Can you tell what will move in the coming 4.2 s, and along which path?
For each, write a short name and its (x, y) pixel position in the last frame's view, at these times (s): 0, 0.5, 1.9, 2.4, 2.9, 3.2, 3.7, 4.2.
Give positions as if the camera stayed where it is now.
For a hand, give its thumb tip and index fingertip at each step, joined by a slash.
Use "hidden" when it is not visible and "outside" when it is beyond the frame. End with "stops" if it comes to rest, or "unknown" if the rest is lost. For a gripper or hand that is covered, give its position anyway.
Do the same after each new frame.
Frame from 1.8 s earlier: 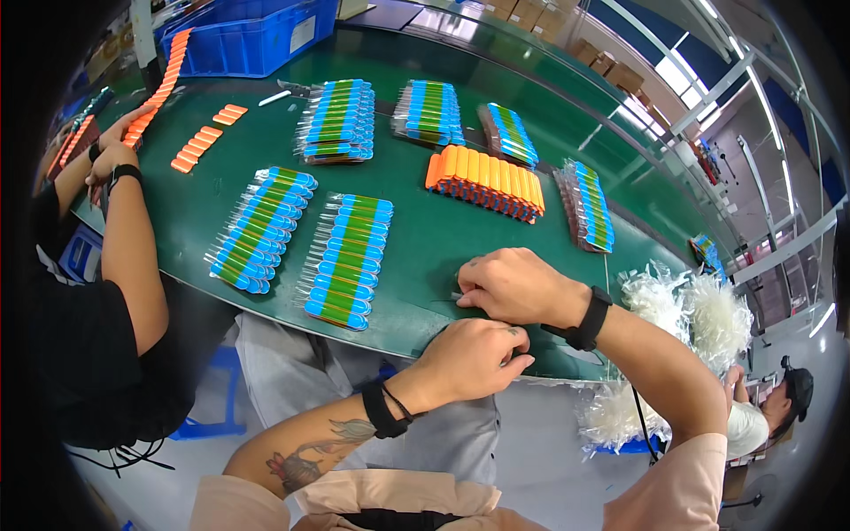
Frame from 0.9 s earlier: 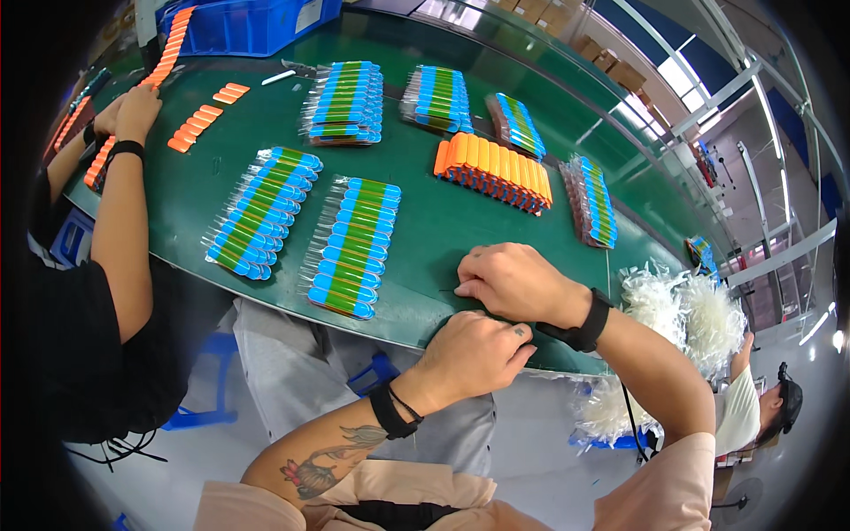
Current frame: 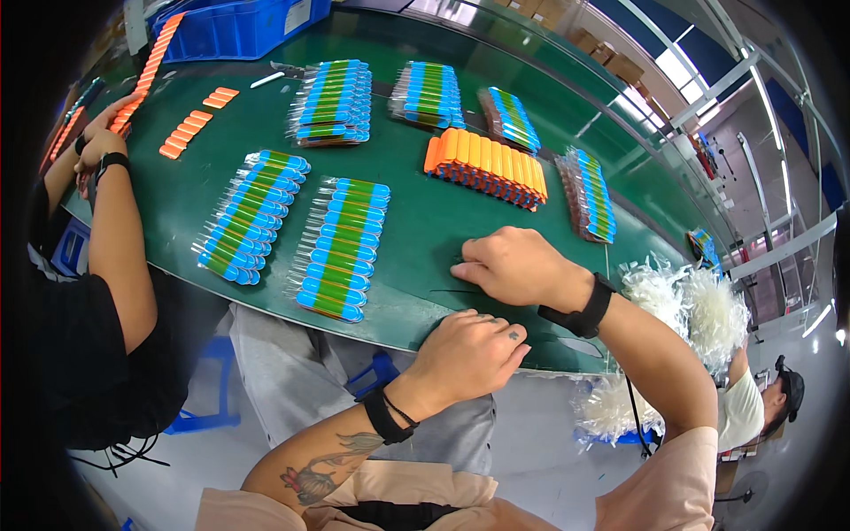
clear plastic film scrap: (533, 273) (580, 271) hidden hidden hidden hidden hidden hidden
strip of orange and blue-green pieces: (343, 248) (343, 248) (343, 248) (343, 248) (343, 248) (339, 238) (350, 240) (463, 110)
left hand: (524, 348)/(513, 341) (526, 354)/(517, 347) (503, 347)/(503, 340) (512, 352)/(508, 345) (513, 349)/(518, 332) (515, 356)/(514, 339) (427, 359)/(431, 345) (370, 322)/(367, 295)
right hand: (455, 282)/(481, 270) (604, 204)/(608, 234) (624, 403)/(635, 398) (636, 404)/(642, 400) (377, 334)/(365, 285) (356, 316)/(336, 270) (368, 281)/(359, 271) (533, 121)/(517, 122)

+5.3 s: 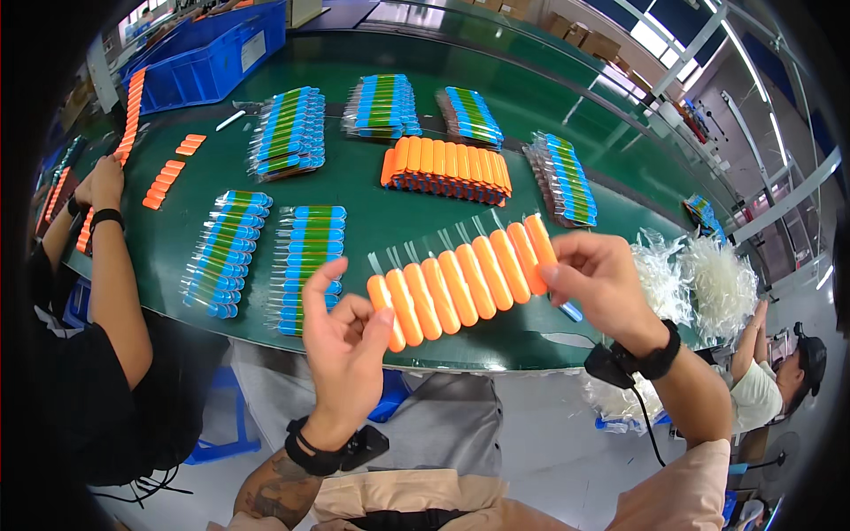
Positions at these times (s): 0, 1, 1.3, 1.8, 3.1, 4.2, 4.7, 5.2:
small light blue oblong scraper: (571, 312) (557, 300) (553, 300) hidden hidden hidden hidden hidden
clear plastic film scrap: (445, 240) (466, 250) (465, 249) (456, 248) hidden hidden hidden hidden
left hand: (387, 309)/(351, 264) (432, 308)/(420, 264) (434, 312)/(423, 266) (437, 318)/(428, 275) (441, 331)/(433, 293) (439, 331)/(434, 296) (436, 333)/(431, 297) (432, 326)/(427, 294)
right hand: (539, 275)/(532, 266) (557, 311)/(570, 299) (553, 308)/(569, 301) (526, 252)/(538, 253) (422, 251)/(440, 245) (443, 263)/(461, 258) stops

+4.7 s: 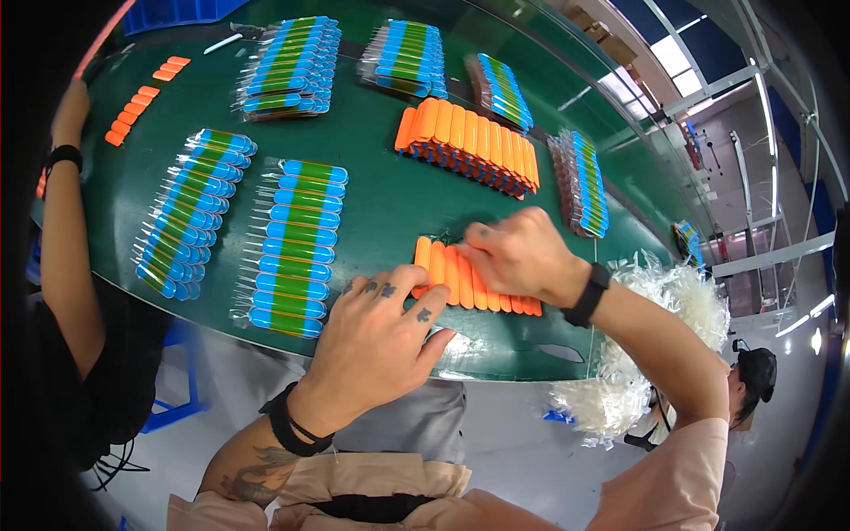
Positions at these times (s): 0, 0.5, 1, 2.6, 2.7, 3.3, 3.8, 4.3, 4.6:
strip of orange and blue-green pieces: (474, 283) (477, 286) (478, 280) (475, 277) (474, 277) (481, 279) (442, 269) (476, 242) (480, 234)
left hand: (440, 334)/(443, 294) (435, 324)/(438, 290) (442, 331)/(437, 298) (436, 329)/(437, 300) (436, 329)/(436, 300) (437, 333)/(438, 303) (438, 329)/(429, 316) stops
right hand: (466, 251)/(483, 250) (461, 250)/(480, 248) (482, 251)/(502, 250) (511, 278)/(514, 254) (501, 285)/(501, 262) (536, 272)/(538, 250) (449, 290)/(436, 254) (425, 227)/(436, 219) (422, 237)/(436, 230)

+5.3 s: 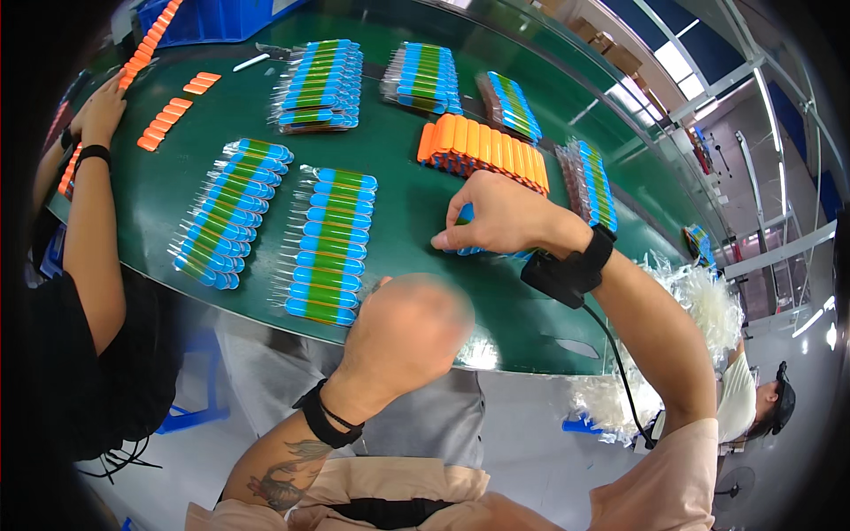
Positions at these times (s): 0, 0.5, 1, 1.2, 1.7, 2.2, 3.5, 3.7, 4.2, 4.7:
left hand: (459, 324)/(452, 308) (459, 325)/(454, 308) (459, 325)/(453, 308) (458, 324)/(454, 309) (457, 324)/(453, 307) (453, 322)/(450, 307) (441, 315)/(441, 302) (434, 316)/(437, 300) (454, 262)/(467, 201) (433, 249)/(447, 220)
right hand: (438, 244)/(460, 240) (445, 246)/(476, 234) (464, 246)/(494, 236) (473, 249)/(499, 237) (496, 258)/(518, 246) (508, 255)/(525, 248) (496, 288)/(514, 242) (506, 282)/(513, 234) (511, 264)/(523, 251) (515, 288)/(519, 286)

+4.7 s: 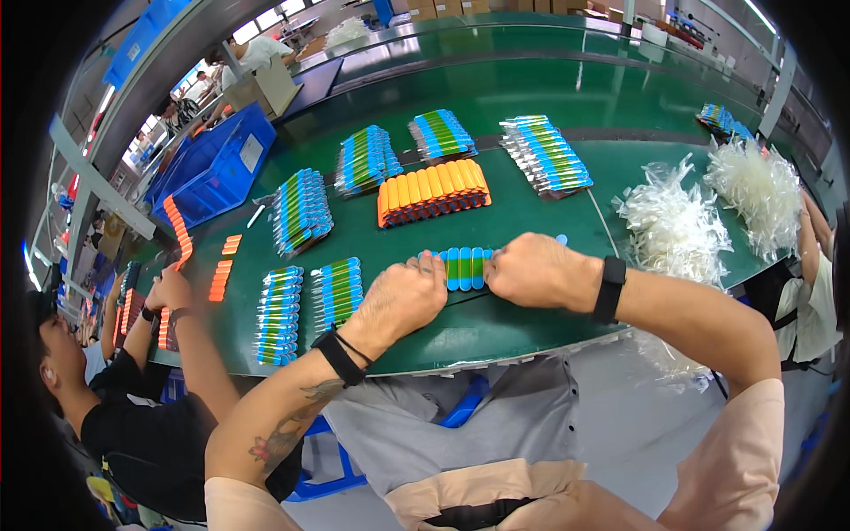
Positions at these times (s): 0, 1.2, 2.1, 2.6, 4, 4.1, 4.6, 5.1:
strip of orange and blue-green pieces: (465, 268) (454, 419) (474, 310) (426, 189) stops
clear plastic film scrap: hidden (457, 276) (457, 276) (457, 276) (449, 287) (451, 289) (433, 266) (493, 259)
left hand: (425, 284)/(426, 258) (405, 439)/(411, 419) (392, 340)/(396, 306) (380, 194)/(365, 177) (470, 339)/(460, 334) stops
right hand: (505, 283)/(510, 279) (502, 404)/(489, 382) (536, 296)/(517, 256) (485, 164)/(486, 144) (444, 278)/(434, 263) (445, 274)/(439, 262) (433, 268)/(435, 263) (473, 219)/(495, 218)

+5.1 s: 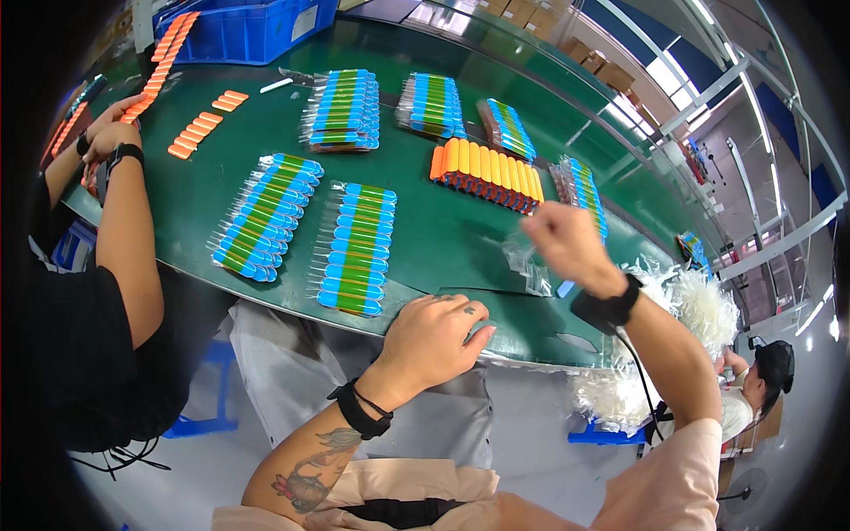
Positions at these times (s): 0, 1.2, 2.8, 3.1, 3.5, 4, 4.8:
strip of orange and blue-green pieces: (356, 248) (356, 248) (361, 243) (361, 240) (426, 184) (541, 158) (563, 310)
strip of orange and blue-green pieces: hidden hidden hidden hidden (364, 257) (411, 253) (357, 284)
left hand: (490, 329)/(483, 319) (478, 331)/(474, 322) (379, 360)/(378, 345) (381, 354)/(375, 324) (386, 355)/(374, 304) (385, 343)/(370, 294) (155, 490)/(215, 471)
right hand: (532, 220)/(544, 229) (671, 320)/(667, 335) (388, 309)/(388, 299) (381, 310)/(376, 293) (438, 177)/(425, 181) (613, 113)/(586, 105) (619, 251)/(594, 237)

